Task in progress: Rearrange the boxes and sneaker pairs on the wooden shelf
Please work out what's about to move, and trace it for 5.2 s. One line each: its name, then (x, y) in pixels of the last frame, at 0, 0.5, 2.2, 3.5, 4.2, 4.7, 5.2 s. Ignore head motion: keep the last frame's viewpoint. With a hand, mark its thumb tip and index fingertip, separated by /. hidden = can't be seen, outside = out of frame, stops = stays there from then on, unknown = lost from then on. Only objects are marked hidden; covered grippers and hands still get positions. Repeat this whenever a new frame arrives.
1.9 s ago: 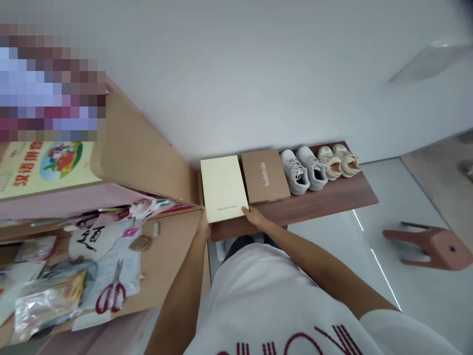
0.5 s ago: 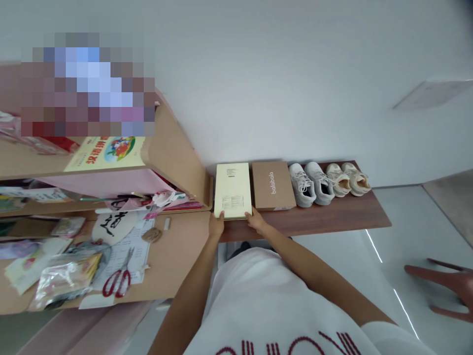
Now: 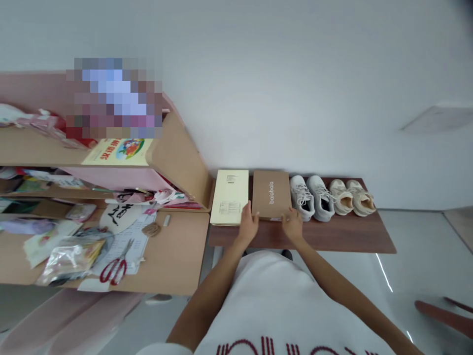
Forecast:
white sneaker with grey sole: (320, 197) (320, 197) (320, 197) (326, 201) stops
small cream sneaker: (341, 196) (341, 196) (341, 196) (341, 196) (343, 193) (357, 198) (356, 199)
small cream sneaker: (361, 197) (361, 197) (361, 197) (361, 197) (360, 194) (382, 198) (379, 199)
left hand: (253, 214)/(246, 203) (268, 211)/(262, 201) (272, 233)/(262, 219) (307, 216)/(309, 214) (361, 216)/(351, 205) (357, 207)/(358, 208) (358, 220)/(350, 214)

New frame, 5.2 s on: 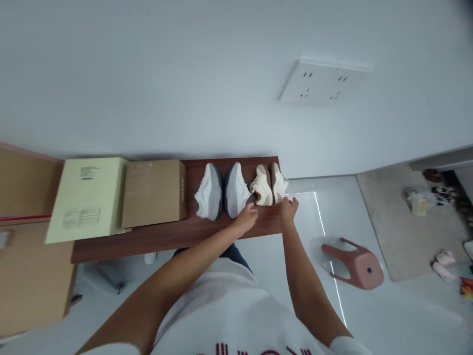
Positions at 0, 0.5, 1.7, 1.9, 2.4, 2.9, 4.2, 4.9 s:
pale yellow shoebox: (86, 198) (86, 198) (86, 198) (86, 198) (89, 203) (102, 199) (114, 197) (109, 201)
brown shoebox: (154, 193) (154, 193) (158, 195) (164, 195) (146, 200) stops
left hand: (254, 212)/(252, 204) (222, 212)/(205, 197) (68, 257)/(76, 243) (40, 267)/(50, 263) (32, 250)/(37, 235) (45, 232)/(47, 218) (75, 219)/(87, 214) (52, 223)/(82, 221)

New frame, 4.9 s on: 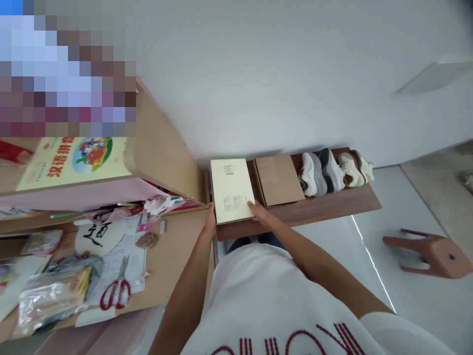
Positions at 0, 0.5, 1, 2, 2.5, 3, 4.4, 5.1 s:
pale yellow shoebox: (232, 189) (233, 191) (233, 187) (241, 190) (244, 187) (231, 186) stops
left hand: (214, 203)/(222, 203) (217, 209)/(221, 213) (222, 205)/(224, 206) unknown
right hand: (248, 201)/(248, 200) (245, 206)/(251, 198) (230, 211)/(243, 193) (253, 209)/(258, 193) (252, 211)/(263, 196) (243, 206)/(247, 195) (251, 202)/(257, 190) (283, 189)/(293, 178)

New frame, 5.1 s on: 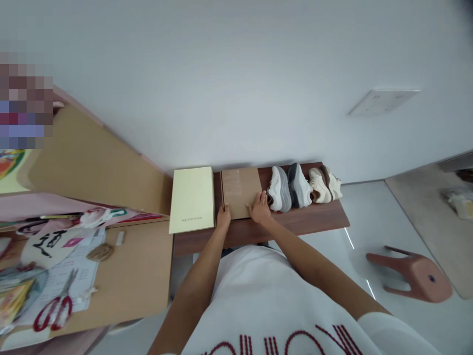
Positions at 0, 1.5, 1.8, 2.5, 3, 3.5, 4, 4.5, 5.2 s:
left hand: (229, 204)/(227, 202) (231, 206)/(228, 205) (226, 206)/(229, 206) (234, 210)/(233, 211) (227, 206)/(221, 204) (225, 208)/(219, 204) (228, 212)/(219, 204) (232, 213)/(221, 202) (277, 209)/(270, 198)
right hand: (244, 205)/(258, 193) (240, 211)/(242, 195) unknown

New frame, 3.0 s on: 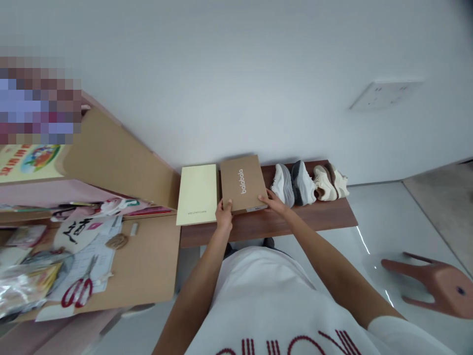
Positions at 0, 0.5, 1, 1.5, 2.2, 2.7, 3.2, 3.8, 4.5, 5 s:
white sneaker with grey sole: (283, 184) (283, 184) (283, 184) (283, 184) (281, 184) (281, 185) (278, 184) (271, 181) (268, 182) (268, 183)
white sneaker with grey sole: (304, 183) (304, 183) (304, 183) (304, 183) (302, 182) (300, 183) (297, 179) (295, 178) (287, 180) (289, 180)
left hand: (230, 201)/(225, 199) (228, 203)/(223, 199) (231, 206)/(223, 199) (234, 207)/(224, 197) (280, 206)/(273, 195) (281, 206)/(277, 200) (280, 205)/(277, 198) (279, 202)/(279, 199) (277, 199)/(277, 200) (307, 198)/(307, 188)
right hand: (259, 197)/(263, 189) (255, 200)/(258, 191) (255, 202)/(256, 193) (252, 200)/(255, 192) (309, 203)/(310, 197) (306, 203)/(308, 197) (307, 196)/(306, 193) (297, 199)/(297, 197) (292, 199)/(290, 199) (318, 189)/(317, 187)

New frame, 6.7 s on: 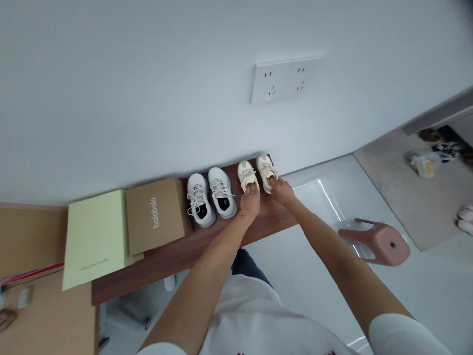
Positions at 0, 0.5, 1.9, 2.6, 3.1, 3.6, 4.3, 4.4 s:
pale yellow shoebox: (96, 237) (96, 237) (96, 237) (101, 239) (84, 252) (96, 248) (90, 247) (90, 247)
small cream sneaker: (267, 172) (262, 174) (263, 181) stops
left hand: (253, 199)/(256, 193) (253, 197)/(255, 194) (171, 279)/(178, 290) (64, 280)/(73, 276) (45, 327)/(44, 305) (103, 310)/(105, 283) unknown
right hand: (272, 191)/(269, 188) (268, 193)/(265, 190) (245, 264)/(242, 256) (113, 277)/(122, 274) (114, 273)/(111, 278) (104, 276)/(105, 274) (174, 233)/(183, 220) (177, 233)/(186, 220)

